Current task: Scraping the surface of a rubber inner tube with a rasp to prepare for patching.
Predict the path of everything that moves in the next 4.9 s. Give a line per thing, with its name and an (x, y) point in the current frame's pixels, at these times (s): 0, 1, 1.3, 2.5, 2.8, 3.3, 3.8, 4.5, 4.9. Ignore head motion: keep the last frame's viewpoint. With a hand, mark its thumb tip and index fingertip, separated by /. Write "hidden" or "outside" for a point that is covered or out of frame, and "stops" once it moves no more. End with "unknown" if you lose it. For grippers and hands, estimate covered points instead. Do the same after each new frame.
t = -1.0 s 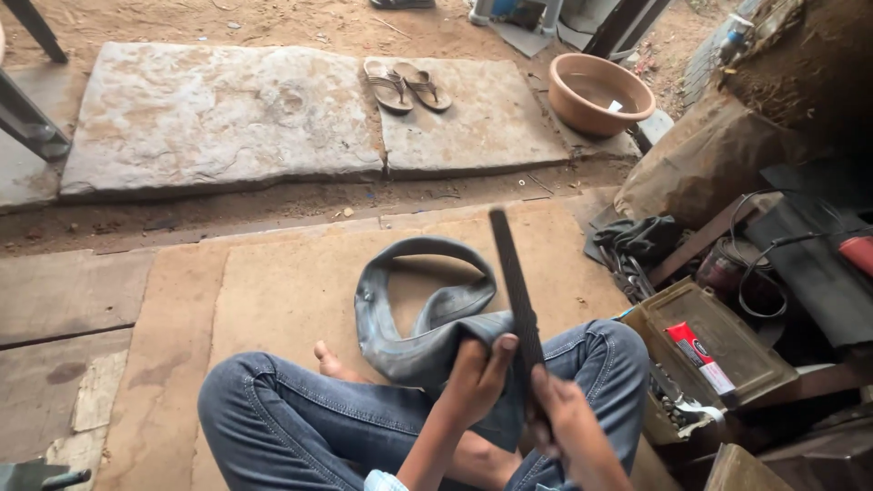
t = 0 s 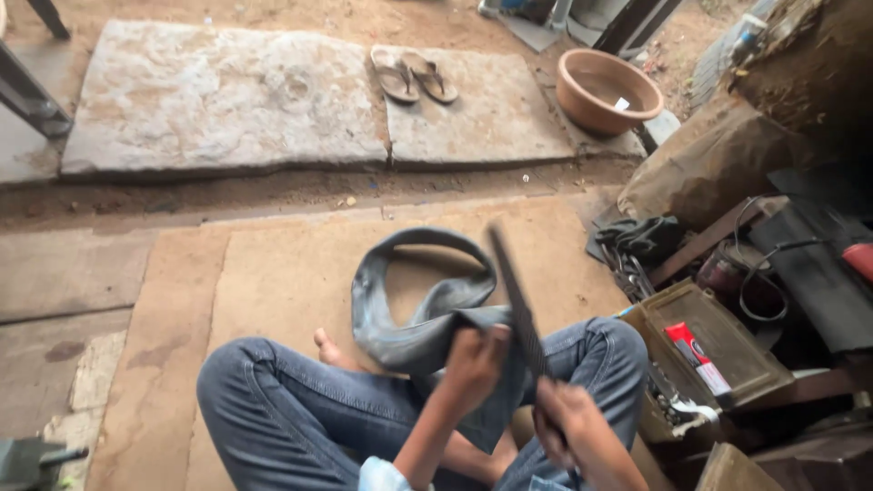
long dark metal rasp: (528, 334) (512, 322) (553, 301) (540, 278) (586, 304) (516, 316) (542, 326) (513, 330) (549, 278)
gray rubber inner tube: (430, 331) (451, 306) (455, 297) (449, 319) (444, 303) (450, 302) (442, 298) (423, 297) (439, 327)
left hand: (496, 336)/(493, 325) (496, 298)/(504, 281) (485, 313)/(490, 283) (525, 340)/(525, 313) (490, 308)/(483, 300) (489, 310)/(492, 302) (485, 311)/(489, 290) (464, 305)/(469, 300) (516, 340)/(518, 330)
right hand: (539, 390)/(543, 427) (541, 401)/(538, 437) (582, 386)/(566, 413) (560, 326)/(546, 363) (594, 372)/(571, 398) (544, 385)/(538, 418) (564, 393)/(550, 424) (542, 403)/(533, 431) (561, 351)/(545, 387)

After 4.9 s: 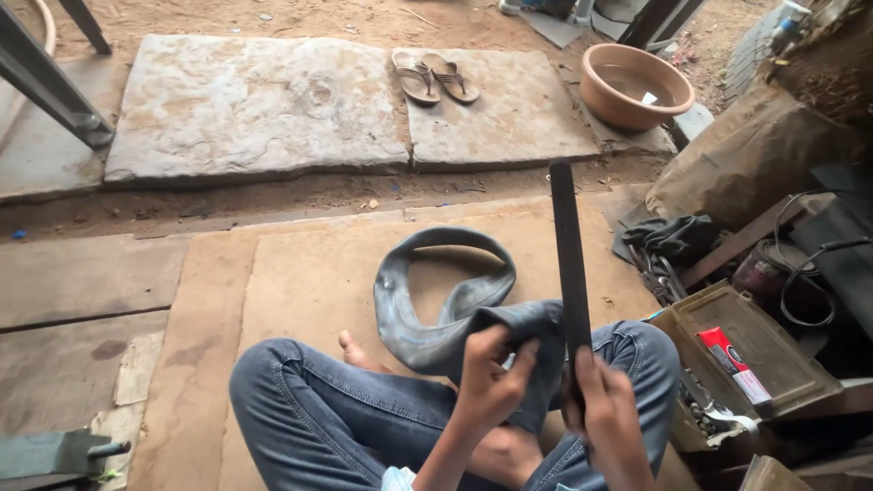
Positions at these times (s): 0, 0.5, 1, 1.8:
long dark metal rasp: (573, 280) (545, 269) (540, 311) (531, 270)
gray rubber inner tube: (461, 327) (456, 313) (475, 295) (469, 295)
left hand: (539, 342)/(541, 332) (517, 331)/(516, 328) (515, 317)/(517, 317) (507, 323)/(507, 325)
right hand: (585, 354)/(568, 390) (556, 337)/(549, 360) (563, 382)/(557, 396) (557, 336)/(546, 372)

